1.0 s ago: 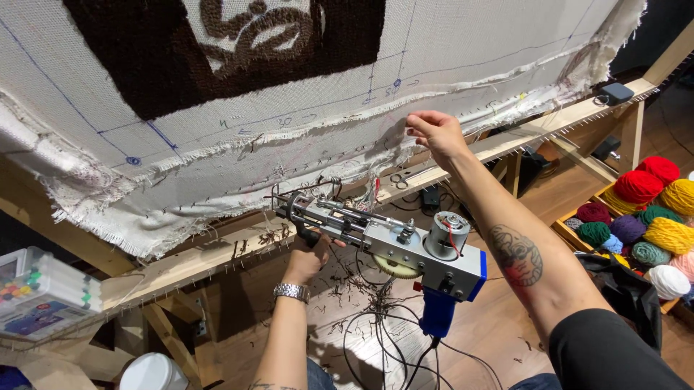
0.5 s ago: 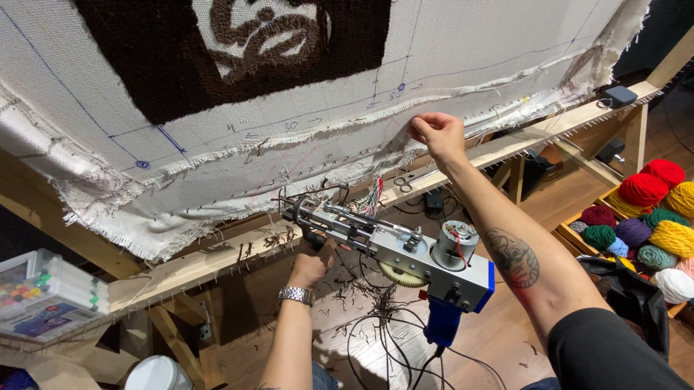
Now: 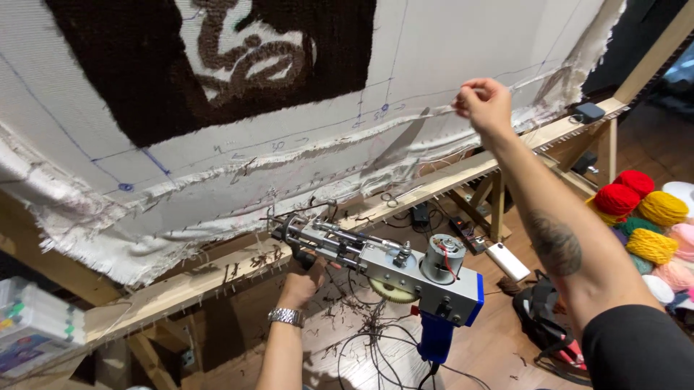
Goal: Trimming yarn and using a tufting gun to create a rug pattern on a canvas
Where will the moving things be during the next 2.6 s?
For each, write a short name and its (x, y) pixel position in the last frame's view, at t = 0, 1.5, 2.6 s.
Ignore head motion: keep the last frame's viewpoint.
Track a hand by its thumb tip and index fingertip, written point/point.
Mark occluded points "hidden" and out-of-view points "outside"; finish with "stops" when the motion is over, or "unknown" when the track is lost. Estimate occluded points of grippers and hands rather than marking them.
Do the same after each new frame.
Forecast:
blue and silver tufting gun: (397, 268) (435, 225) (496, 220)
left hand: (325, 267)/(320, 269) (347, 251)/(350, 245) (402, 254)/(406, 258)
right hand: (462, 91)/(463, 86) (523, 256)/(494, 247) (552, 282)/(524, 281)

